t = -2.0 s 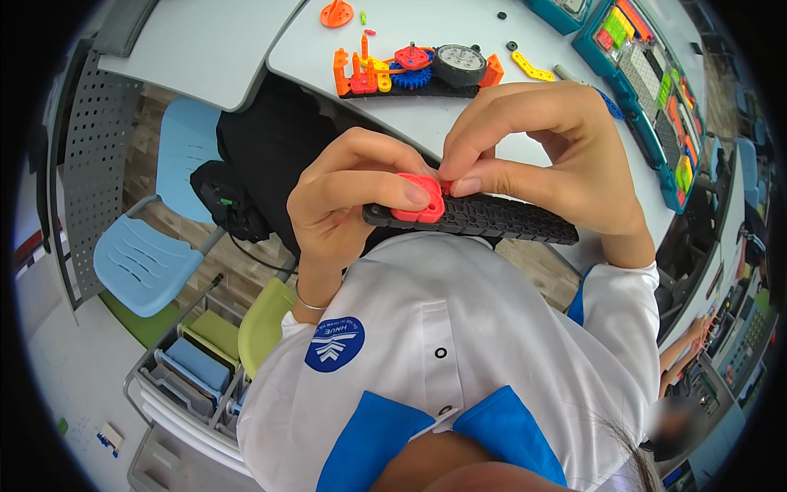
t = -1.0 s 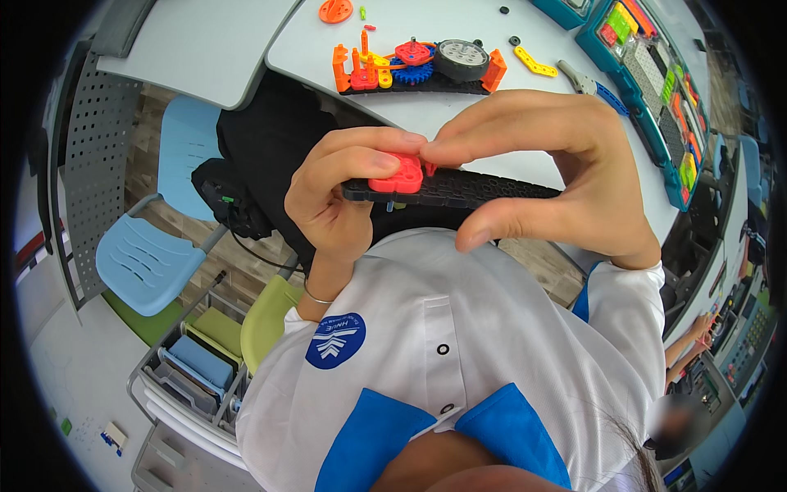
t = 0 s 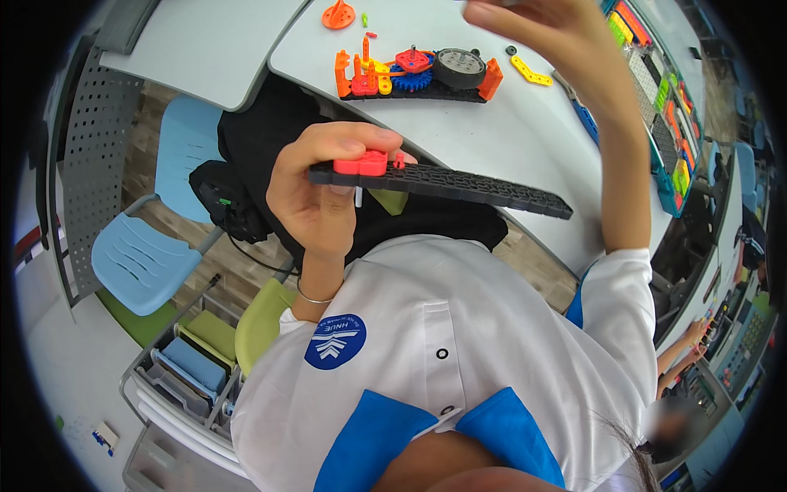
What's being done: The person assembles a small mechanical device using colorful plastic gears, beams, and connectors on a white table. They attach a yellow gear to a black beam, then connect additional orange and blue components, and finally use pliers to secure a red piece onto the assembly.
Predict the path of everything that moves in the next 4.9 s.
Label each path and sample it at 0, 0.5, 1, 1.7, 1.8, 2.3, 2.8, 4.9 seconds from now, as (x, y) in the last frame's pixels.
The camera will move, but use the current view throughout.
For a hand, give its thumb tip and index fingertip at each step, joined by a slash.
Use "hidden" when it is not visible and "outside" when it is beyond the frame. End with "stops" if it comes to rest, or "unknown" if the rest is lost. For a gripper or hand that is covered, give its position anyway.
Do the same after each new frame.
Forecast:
black perforated plate with red block: (445, 183) (429, 181) (404, 204) (412, 201) (417, 196) (441, 181) (439, 135) (462, 164)
small red connector pin: (398, 162) (377, 166) (388, 196) (394, 190) (397, 185) (394, 150) (391, 120) hidden
small red connector pin: (371, 34) (368, 33) hidden hidden hidden (403, 165) hidden hidden
yellow angled beam: (529, 74) (529, 74) (529, 74) (529, 74) (529, 74) (529, 74) (529, 74) (447, 132)
left hand: (348, 181)/(344, 145) (322, 180)/(330, 148) (322, 201)/(330, 171) (334, 194)/(338, 163) (338, 184)/(341, 151) (359, 163)/(364, 133) (347, 134)/(355, 107) (402, 157)/(400, 124)
right hand: (466, 33)/(457, 12) (377, 30)/(383, 25) (409, 192)/(395, 165) (422, 196)/(397, 162) (421, 192)/(397, 162) (421, 160)/(419, 143) (538, 65)/(543, 54) (456, 170)/(446, 129)

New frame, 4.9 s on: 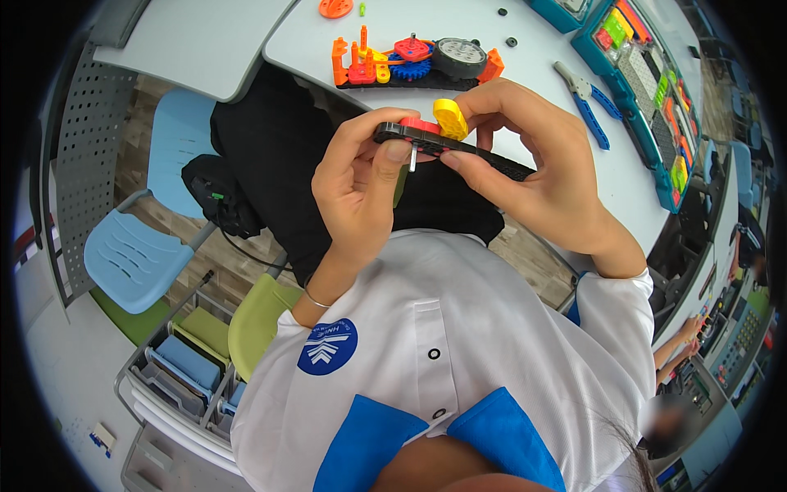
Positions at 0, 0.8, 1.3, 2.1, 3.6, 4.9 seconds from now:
black perforated plate with red block: (465, 150) (423, 61) (415, 31) (420, 50) (419, 57) (424, 68)
yellow angled beam: (450, 118) (383, 18) (378, 9) (383, 22) (384, 30) (389, 46)
colorful gear and wheel assembly: (417, 63) (417, 63) (416, 68) (412, 69) (412, 72) (428, 24)
left hand: (403, 143)/(401, 109) (332, 69)/(339, 52) (358, 75)/(344, 44) (358, 81)/(347, 42) (360, 82)/(352, 44) (360, 73)/(350, 31)
right hand: (459, 157)/(449, 114) (446, 92)/(428, 35) (429, 45)/(414, 16) (441, 66)/(416, 33) (446, 72)/(415, 37) (444, 82)/(419, 46)

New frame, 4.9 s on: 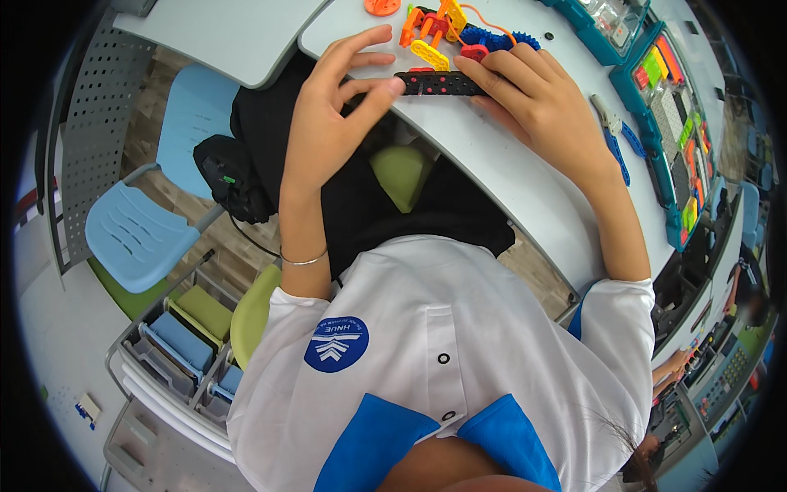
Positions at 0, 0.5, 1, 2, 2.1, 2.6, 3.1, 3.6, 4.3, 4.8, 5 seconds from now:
black perforated plate with red block: (464, 84) (488, 116) (492, 99) (492, 87) (493, 84) (493, 76) (493, 75) (493, 78) (492, 82) (497, 99) (493, 103)
yellow angled beam: (430, 55) (463, 83) (463, 60) (460, 48) (462, 46) (458, 42) (458, 41) (460, 43) (459, 46) (453, 68) (445, 72)
colorful gear and wheel assembly: (473, 39) (479, 48) (487, 58) (491, 57) (491, 56) (489, 49) (490, 50) (490, 52) (490, 54) (488, 62) (482, 67)
left hand: (399, 81)/(392, 34) (413, 51)/(409, 16) (417, 76)/(415, 47) (411, 59)/(420, 51) (411, 58)/(420, 50) (423, 79)/(416, 49) (424, 74)/(419, 49) (428, 76)/(420, 50) (429, 80)/(418, 51) (420, 102)/(401, 47) (410, 106)/(394, 46)
right hand: (481, 101)/(463, 61) (499, 131)/(490, 92) (500, 116)/(493, 74) (500, 107)/(503, 72) (500, 106)/(503, 69) (509, 96)/(500, 59) (507, 96)/(498, 58) (509, 98)/(499, 60) (509, 101)/(499, 62) (507, 114)/(518, 67) (513, 103)/(539, 48)

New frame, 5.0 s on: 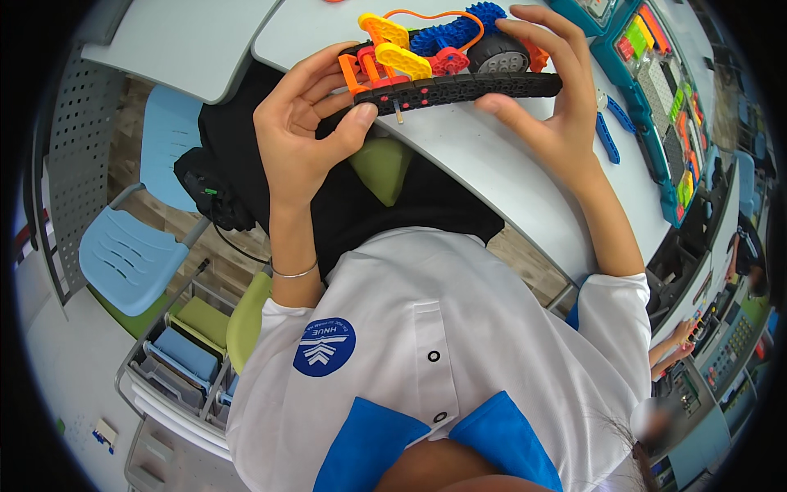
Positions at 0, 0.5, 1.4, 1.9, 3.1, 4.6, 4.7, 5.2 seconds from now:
black perforated plate with red block: (459, 89) (454, 74) (453, 72) (454, 79) (454, 80) (445, 119) stops
yellow angled beam: (403, 61) (396, 41) (395, 38) (397, 43) (400, 40) (404, 128) (405, 128) (414, 131)
colorful gear and wheel assembly: (443, 52) (446, 49) (445, 49) (446, 52) (448, 51) (435, 81) (435, 82) (441, 84)
left hand: (370, 102)/(347, 41) (363, 85)/(357, 54) (361, 78)/(363, 52) (361, 82)/(358, 53) (361, 76)/(366, 53) (365, 142)/(343, 71) (367, 142)/(346, 73) (378, 143)/(356, 75)
right hand: (482, 87)/(506, 23) (493, 68)/(487, 40) (490, 59)/(492, 43) (492, 71)/(495, 44) (487, 94)/(494, 37) (479, 118)/(507, 81) (477, 120)/(506, 85) (456, 131)/(469, 107)

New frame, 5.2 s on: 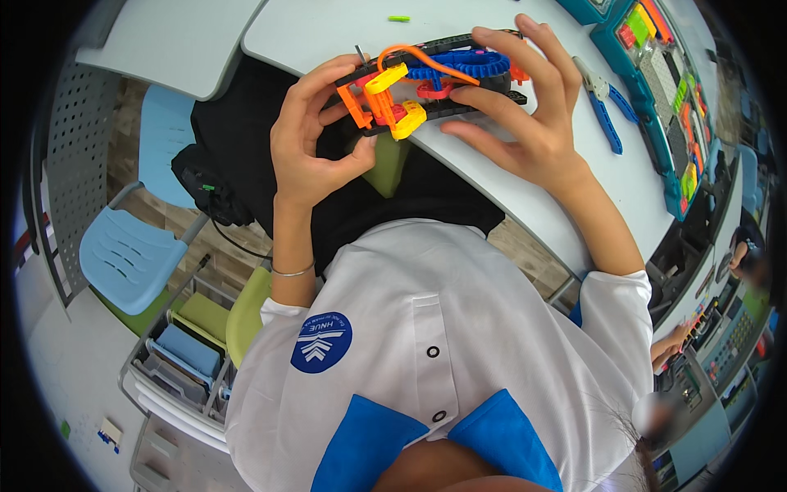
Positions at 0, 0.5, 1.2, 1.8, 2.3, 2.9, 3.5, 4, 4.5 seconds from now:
black perforated plate with red block: (441, 111) (441, 110) (447, 110) (447, 111) (458, 72) (458, 78) (453, 77) (444, 70) (439, 66)
yellow angled beam: (409, 121) (415, 119) (422, 120) (409, 74) (410, 25) (411, 28) (406, 29) (392, 24) (386, 22)
colorful gear and wheel assembly: (437, 73) (437, 71) (441, 73) (446, 74) (452, 91) (454, 94) (447, 92) (448, 65) (440, 69)
left hand: (373, 134)/(348, 65) (382, 134)/(353, 67) (387, 132)/(359, 65) (372, 109)/(356, 53) (363, 50)/(376, 56) (363, 48)/(375, 63) (356, 51)/(370, 55) (351, 48)/(370, 58) (327, 45)/(352, 56)
right hand: (453, 121)/(466, 95) (453, 120)/(468, 101) (460, 121)/(461, 102) (468, 123)/(474, 84) (464, 68)/(472, 78) (469, 67)/(448, 59) (467, 71)/(465, 51) (522, 132)/(513, 60) (502, 116)/(499, 52)

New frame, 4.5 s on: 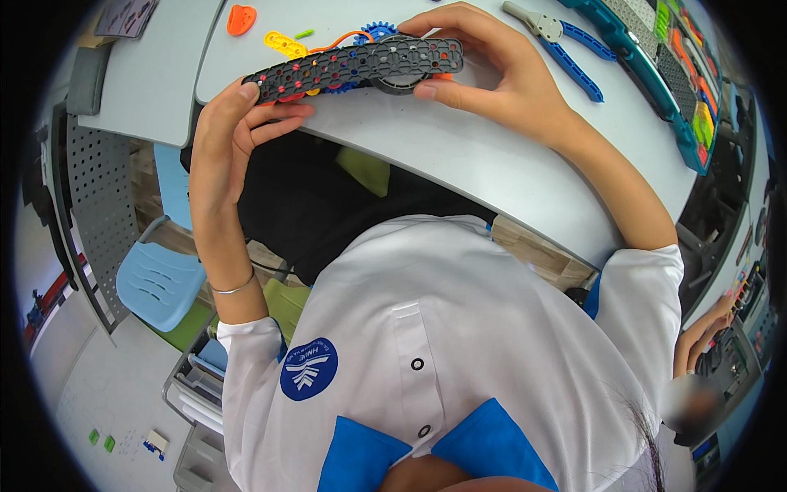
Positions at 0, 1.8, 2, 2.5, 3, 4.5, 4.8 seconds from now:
black perforated plate with red block: (352, 65) (345, 74) (342, 73) (343, 81) (340, 82) (370, 88) (374, 105)
yellow angled beam: (285, 46) (278, 52) (277, 52) (278, 59) (276, 62) (304, 64) (309, 79)
colorful gear and wheel assembly: (354, 68) (347, 79) (344, 76) (346, 75) (344, 77) (368, 72) (367, 81)
left hand: (246, 84)/(283, 80) (245, 88)/(275, 82) (244, 89)/(273, 86) (241, 94)/(275, 85) (239, 97)/(271, 87) (277, 116)/(302, 89) (283, 135)/(297, 95)
right hand: (428, 95)/(410, 28) (440, 79)/(418, 39) (439, 91)/(420, 41) (437, 101)/(422, 59) (430, 90)/(427, 79) (466, 96)/(454, 76) (470, 116)/(456, 79)

